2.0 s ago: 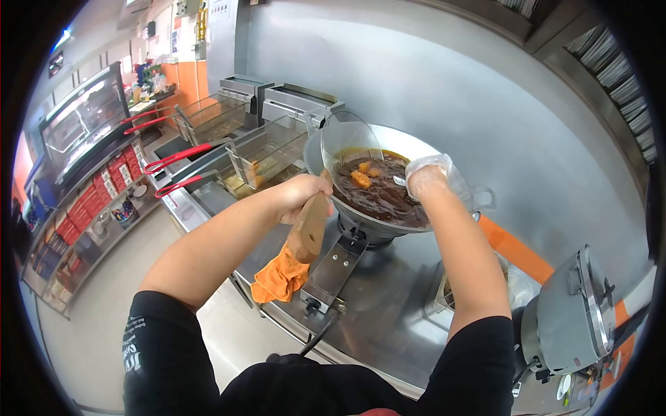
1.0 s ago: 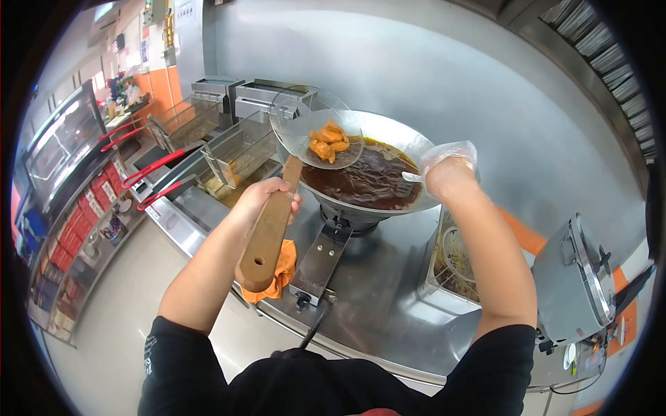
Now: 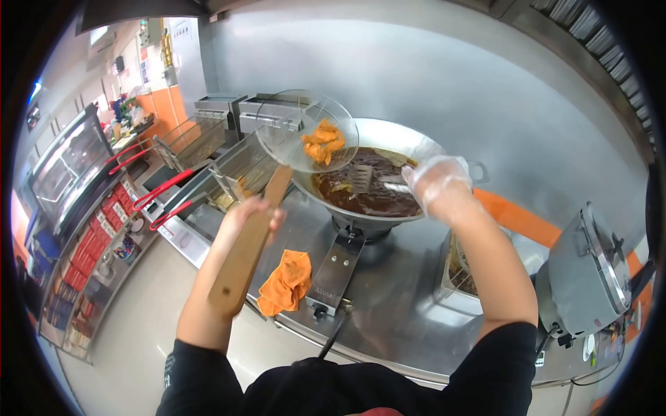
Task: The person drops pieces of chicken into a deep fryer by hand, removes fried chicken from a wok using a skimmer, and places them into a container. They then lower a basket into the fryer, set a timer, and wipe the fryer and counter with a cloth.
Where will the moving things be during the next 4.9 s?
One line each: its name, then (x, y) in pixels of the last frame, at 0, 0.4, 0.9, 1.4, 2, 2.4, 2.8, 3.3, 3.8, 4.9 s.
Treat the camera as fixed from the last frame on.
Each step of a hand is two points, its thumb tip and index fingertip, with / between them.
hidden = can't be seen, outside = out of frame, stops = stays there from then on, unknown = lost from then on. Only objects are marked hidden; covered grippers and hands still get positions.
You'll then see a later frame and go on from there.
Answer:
wire skimmer with wooden handle: (285, 170) (296, 182) (311, 191) (310, 190) (350, 180) (510, 231) (507, 288) (472, 274) (466, 279) (466, 279)
slotted metal spatula: (387, 184) (433, 169) (395, 143) (409, 142) (457, 125) (589, 166) (580, 231) (536, 269) (496, 184) (525, 221)
fried chicken pieces: (323, 142) (326, 154) (340, 168) (343, 164) (385, 156) (530, 204) (525, 270) (486, 257) (478, 250) (478, 250)
left hand: (263, 204)/(275, 203) (257, 214)/(277, 214) (276, 221)/(298, 218) (273, 217)/(298, 216) (302, 202)/(342, 210) (502, 262)/(521, 277) (484, 320)/(494, 319) (458, 301)/(464, 304) (444, 308)/(446, 311) (218, 374)/(217, 372)
right hand: (423, 186)/(422, 180) (485, 180)/(484, 168) (430, 171)/(424, 155) (445, 175)/(434, 154) (486, 152)/(497, 149) (614, 218)/(612, 200) (599, 278)/(600, 265) (555, 299)/(558, 284) (529, 237)/(531, 220) (529, 292)/(535, 275)

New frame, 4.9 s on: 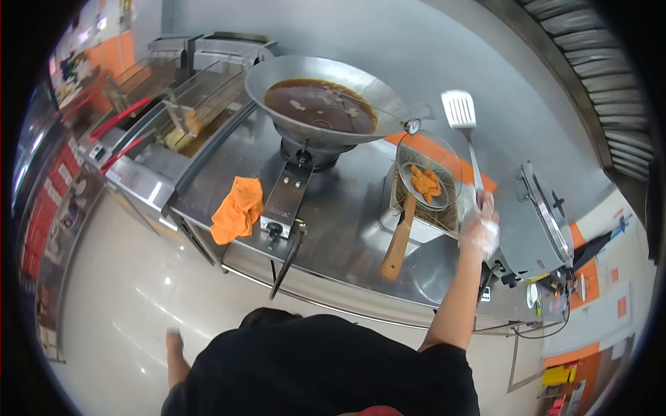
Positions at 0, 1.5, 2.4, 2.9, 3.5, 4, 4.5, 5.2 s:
red-handled fryer basket of fries: (178, 139) (178, 139) (177, 125) (179, 124) (184, 128) stops
left hand: (176, 326)/(175, 324) (164, 358)/(163, 359) (75, 199)/(78, 199) (86, 155)/(87, 149) (91, 158)/(93, 152) (89, 154)/(89, 148) (90, 155)/(91, 150) (79, 150)/(81, 147)
right hand: (476, 206)/(480, 193) (191, 222)/(195, 224) (122, 142)/(120, 145) (117, 140)/(118, 145) (121, 170)/(129, 165) (119, 168)/(126, 161) (122, 172)/(128, 164) (138, 194)/(141, 193)

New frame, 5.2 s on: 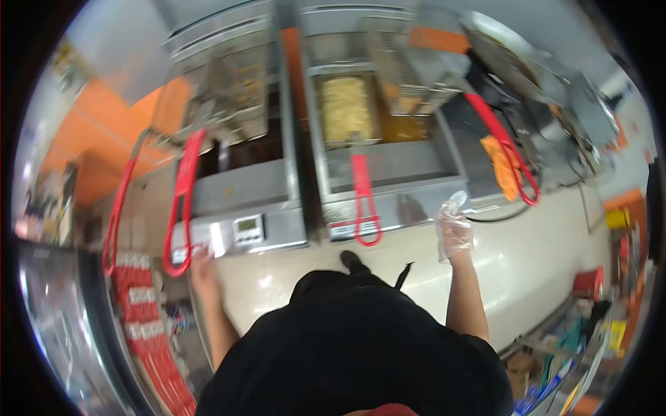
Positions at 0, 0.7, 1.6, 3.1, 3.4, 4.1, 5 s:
orange cloth: (503, 166) (503, 166) (503, 166) (508, 325) (489, 368) (518, 377) (579, 371)
left hand: (211, 262)/(208, 254) (360, 288)/(353, 283) (503, 186)/(502, 178) (558, 214)/(557, 214) (583, 259)/(583, 260) (612, 348)/(611, 348) (583, 374)/(579, 377)
right hand: (446, 216)/(447, 212) (448, 168)/(438, 170) (511, 213)/(508, 211) (523, 326)/(515, 329) (498, 370)/(492, 374) (523, 380)/(517, 382) (582, 373)/(579, 380)

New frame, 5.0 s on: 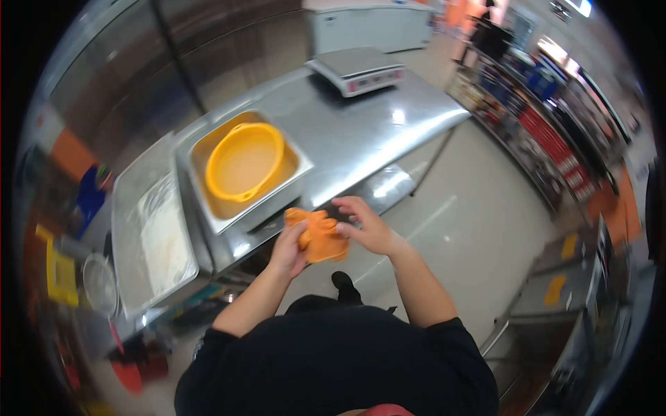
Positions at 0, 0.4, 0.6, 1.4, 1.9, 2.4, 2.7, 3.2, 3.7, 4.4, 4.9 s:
orange cloth: (318, 235) (449, 289) (487, 253) (568, 320) (579, 355) (598, 282) (601, 259) (609, 240) (605, 269) (609, 284) (605, 255)
left hand: (307, 225)/(315, 215) (442, 300)/(456, 294) (482, 270)/(496, 267) (574, 310)/(568, 322) (592, 277)/(587, 281) (526, 219)/(522, 216) (521, 212)/(516, 211) (551, 178)/(548, 177) (551, 185)/(549, 184) (551, 181)/(549, 179) (558, 185)/(555, 183)
right hand: (344, 228)/(342, 206) (409, 261)/(410, 250) (491, 294)/(493, 283) (558, 327)/(571, 319) (579, 349)/(580, 355) (592, 283)/(598, 282) (597, 258)/(602, 259) (606, 243)/(609, 241) (602, 269)/(606, 272) (609, 284)/(610, 284) (602, 257)/(604, 255)

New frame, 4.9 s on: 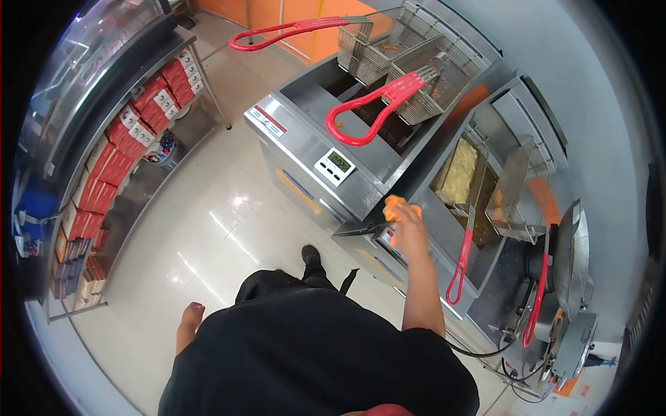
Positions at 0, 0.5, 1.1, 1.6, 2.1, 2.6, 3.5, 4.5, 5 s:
orange cloth: (396, 210) (423, 138) (365, 205) (373, 212) (361, 187) (348, 178) (390, 242) (417, 190) (417, 175)
white digital timer: (335, 166) (335, 166) (335, 166) (335, 166) (328, 174) (244, 170) (197, 109) (189, 150) (186, 199)
left hand: (203, 308)/(199, 308) (195, 316)/(192, 314) (200, 314)/(196, 313) (211, 323)/(207, 323) (309, 175)/(298, 171) (232, 174)/(240, 172) (188, 109)/(197, 109) (183, 157)/(192, 145) (180, 209)/(184, 197)
right hand: (399, 221)/(394, 206) (425, 138)/(424, 126) (377, 210)/(371, 195) (378, 222)/(368, 209) (370, 201)/(365, 182) (354, 195)/(354, 174) (380, 252)/(394, 239) (403, 190)/(408, 185) (403, 188)/(405, 176)

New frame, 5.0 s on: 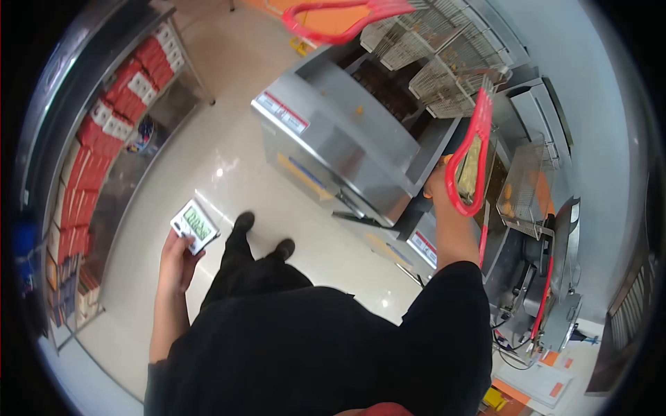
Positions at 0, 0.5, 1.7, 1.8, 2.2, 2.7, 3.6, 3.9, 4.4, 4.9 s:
orange cloth: (439, 170) (390, 234) (352, 269) (352, 265) (373, 169) (412, 183) (402, 202) (428, 233) (441, 245) (443, 260)
white digital timer: (195, 226) (180, 221) (276, 126) (289, 126) (293, 125) (315, 136) (323, 134) stops
left hand: (188, 238)/(189, 219) (176, 232)/(177, 215) (268, 137)/(273, 128) (280, 136)/(284, 127) (291, 138)/(289, 127) (322, 152)/(299, 127) (211, 213)/(198, 202) (258, 224)/(258, 210) (420, 267)/(445, 255) (431, 255)/(439, 249)
right hand: (425, 183)/(426, 169) (404, 232)/(400, 227) (367, 263)/(365, 254) (395, 265)/(399, 252) (384, 177)/(402, 162) (412, 199)/(416, 189) (399, 225)/(403, 207) (423, 252)/(428, 237) (452, 253)/(451, 244) (441, 273)/(453, 267)

